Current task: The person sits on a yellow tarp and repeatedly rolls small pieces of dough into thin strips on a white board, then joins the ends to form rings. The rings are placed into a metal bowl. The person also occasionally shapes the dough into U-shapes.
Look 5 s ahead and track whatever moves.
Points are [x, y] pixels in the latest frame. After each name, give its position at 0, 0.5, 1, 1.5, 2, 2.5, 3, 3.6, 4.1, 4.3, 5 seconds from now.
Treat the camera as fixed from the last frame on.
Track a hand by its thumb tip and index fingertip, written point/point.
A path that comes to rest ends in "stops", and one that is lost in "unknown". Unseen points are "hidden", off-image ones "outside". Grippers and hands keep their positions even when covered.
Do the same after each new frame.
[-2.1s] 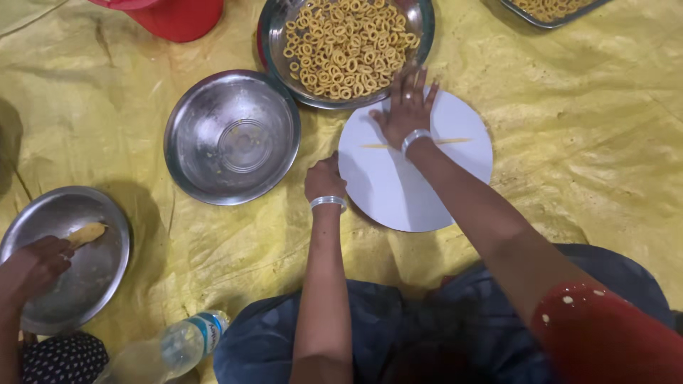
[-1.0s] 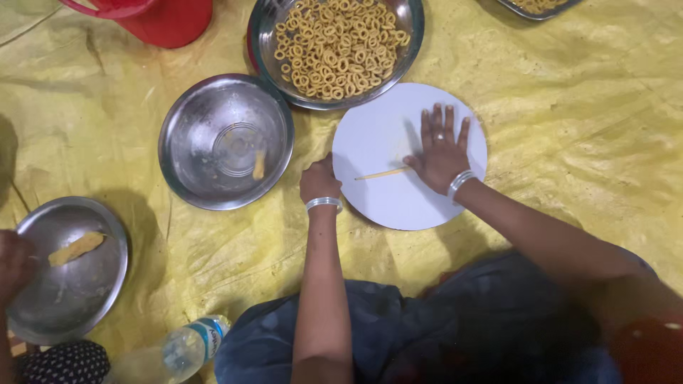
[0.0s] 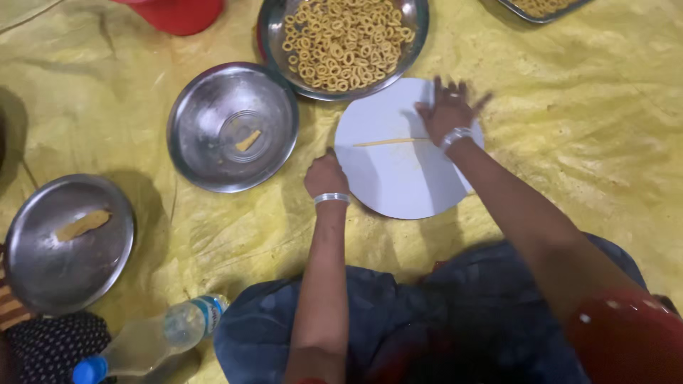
thin dough strip: [409, 140] [415, 141] [394, 142] [399, 143] [405, 144] [400, 148] [386, 151] [404, 155] [407, 147] stops
left hand: [334, 162]/[331, 155] [432, 161]/[433, 161] [403, 152]/[399, 139] [398, 142]/[399, 139] [405, 151]/[404, 148] [405, 155]/[408, 156] [413, 159]/[411, 164] [390, 116]/[376, 116] [404, 154]/[406, 162] [395, 147]/[397, 143] [405, 148]/[401, 145]
right hand: [417, 104]/[439, 75] [452, 144]/[456, 142] [432, 152]/[426, 142] [419, 151]/[418, 136] [413, 152]/[417, 132] [417, 153]/[417, 141] [420, 159]/[408, 152] [421, 148]/[417, 141] [424, 139]/[421, 129] [426, 135]/[426, 126] [418, 151]/[419, 138]

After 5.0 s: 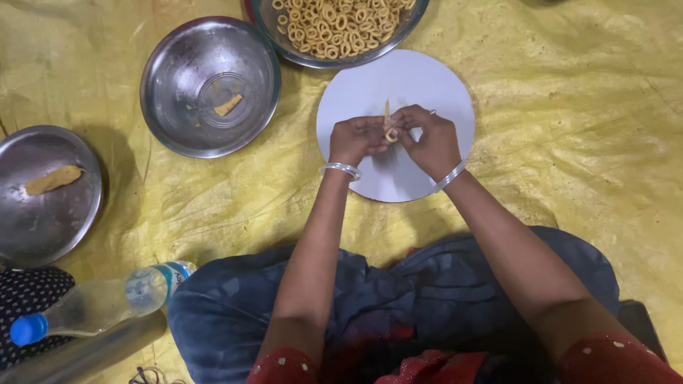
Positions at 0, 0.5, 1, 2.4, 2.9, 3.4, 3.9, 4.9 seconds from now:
thin dough strip: [387, 122] [388, 122] hidden [403, 114] [395, 126] [394, 131] [391, 150] [383, 137]
small dough ring: [392, 135] [392, 139] [392, 150] hidden hidden hidden hidden hidden
left hand: [384, 126]/[382, 122] [386, 132]/[383, 127] [388, 142]/[378, 108] [390, 131]/[391, 129] [383, 117]/[385, 118] [391, 130]/[388, 130] [387, 141]/[381, 118] [382, 134]/[381, 119]
right hand: [395, 131]/[397, 116] [395, 132]/[397, 120] [397, 140]/[388, 134] [415, 117]/[419, 102] [402, 124]/[403, 116] [396, 130]/[393, 121] [397, 143]/[387, 133] [403, 132]/[393, 106]

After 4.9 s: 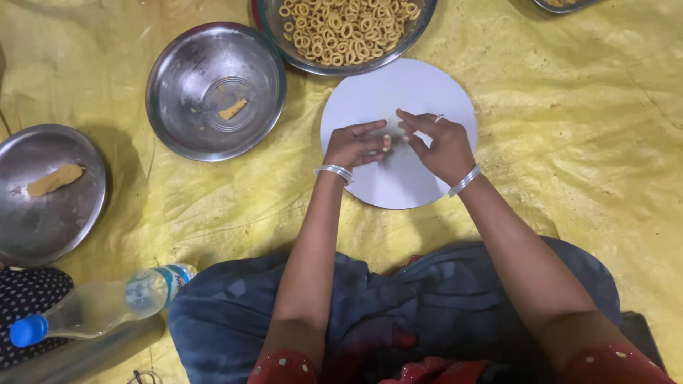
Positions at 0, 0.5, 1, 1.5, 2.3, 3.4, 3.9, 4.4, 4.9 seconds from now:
thin dough strip: [386, 143] [396, 134] [390, 69] hidden hidden hidden hidden hidden hidden
yellow dough piece: [233, 109] [233, 109] [233, 109] [219, 109] hidden [394, 124] hidden hidden hidden
left hand: [386, 140]/[384, 126] [394, 142]/[388, 130] [362, 154]/[343, 123] [360, 146]/[334, 128] [354, 169]/[322, 116] [351, 165]/[318, 112] [350, 163]/[318, 110] [353, 164]/[319, 112] [356, 161]/[319, 111]
right hand: [407, 139]/[398, 112] [405, 130]/[399, 125] [393, 51]/[387, 49] [242, 114]/[221, 113] [372, 137]/[399, 92] [390, 97]/[426, 53] [378, 103]/[420, 59] [351, 169]/[374, 118] [369, 147]/[391, 104]

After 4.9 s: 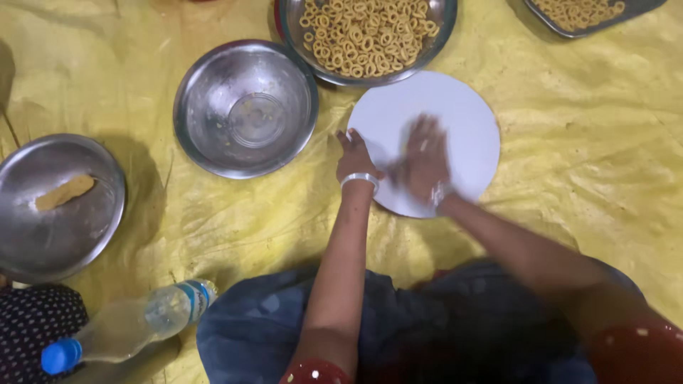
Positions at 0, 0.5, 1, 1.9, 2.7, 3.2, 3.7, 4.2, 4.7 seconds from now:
yellow dough piece: hidden [406, 129] [425, 113] [425, 114] [419, 128] [415, 136] [418, 174] [432, 125] [435, 118]
left hand: [384, 177]/[347, 127] [381, 179]/[346, 129] [367, 176]/[347, 129] [371, 180]/[346, 129] [375, 180]/[348, 129] [370, 180]/[344, 130] [370, 180]/[345, 127] [369, 184]/[350, 129] [358, 177]/[349, 130]
right hand: [396, 163]/[420, 122] [391, 130]/[420, 84] [420, 84]/[455, 49] [422, 90]/[461, 50] [402, 117]/[436, 75] [418, 133]/[455, 96] [400, 201]/[421, 153] [394, 131]/[414, 82] [393, 108]/[422, 66]

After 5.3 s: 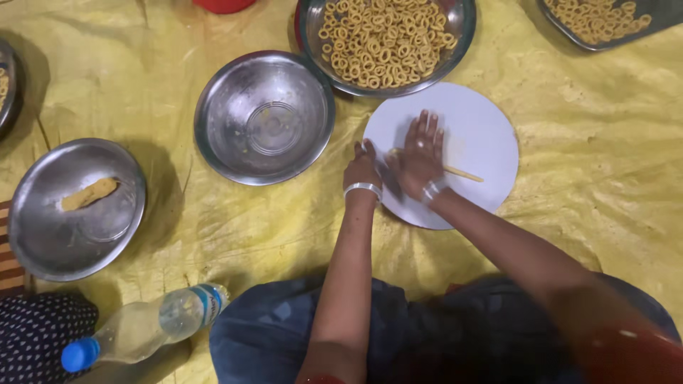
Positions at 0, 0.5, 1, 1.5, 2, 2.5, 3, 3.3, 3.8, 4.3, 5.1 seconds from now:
yellow dough piece: [440, 167] [446, 167] [454, 138] [447, 162] [442, 172] [447, 138] [449, 156] [448, 134] [449, 146] [444, 164] [435, 159]
left hand: [368, 175]/[364, 138] [377, 187]/[359, 134] [377, 188]/[360, 135] [378, 185]/[361, 133] [370, 181]/[358, 133] [377, 187]/[366, 136] [373, 187]/[360, 133] [372, 186]/[362, 134] [373, 185]/[362, 136] [372, 183]/[360, 132] [386, 168]/[383, 138]
right hand: [385, 154]/[419, 112] [384, 180]/[395, 139] [385, 107]/[413, 69] [381, 172]/[397, 129] [383, 193]/[391, 150] [373, 130]/[390, 87] [406, 162]/[421, 116] [403, 118]/[428, 76] [425, 139]/[447, 95] [411, 189]/[431, 143] [449, 155]/[472, 113]

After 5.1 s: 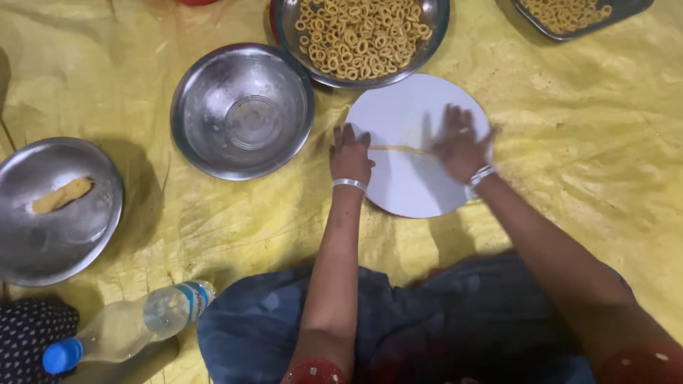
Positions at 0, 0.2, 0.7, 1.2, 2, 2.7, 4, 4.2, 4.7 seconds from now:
yellow dough piece: [416, 150] [420, 151] [424, 159] [431, 160] [419, 146] [441, 133] [437, 132] [443, 161] [428, 139]
U-shaped dough strip: hidden hidden hidden hidden hidden [415, 107] [403, 121] stops
left hand: [369, 162]/[365, 132] [362, 149]/[368, 145] [379, 132]/[376, 119] [399, 132]/[394, 112] [407, 142]/[414, 144] [412, 109]/[414, 104] [375, 126]/[369, 103] [390, 148]/[363, 117] [392, 145]/[366, 116]
right hand: [430, 146]/[449, 104] [466, 155]/[473, 137] [472, 149]/[472, 142] [464, 172]/[467, 157] [425, 154]/[428, 150] [456, 132]/[455, 124] [402, 130]/[429, 88] [408, 201]/[423, 152] [412, 124]/[440, 77]

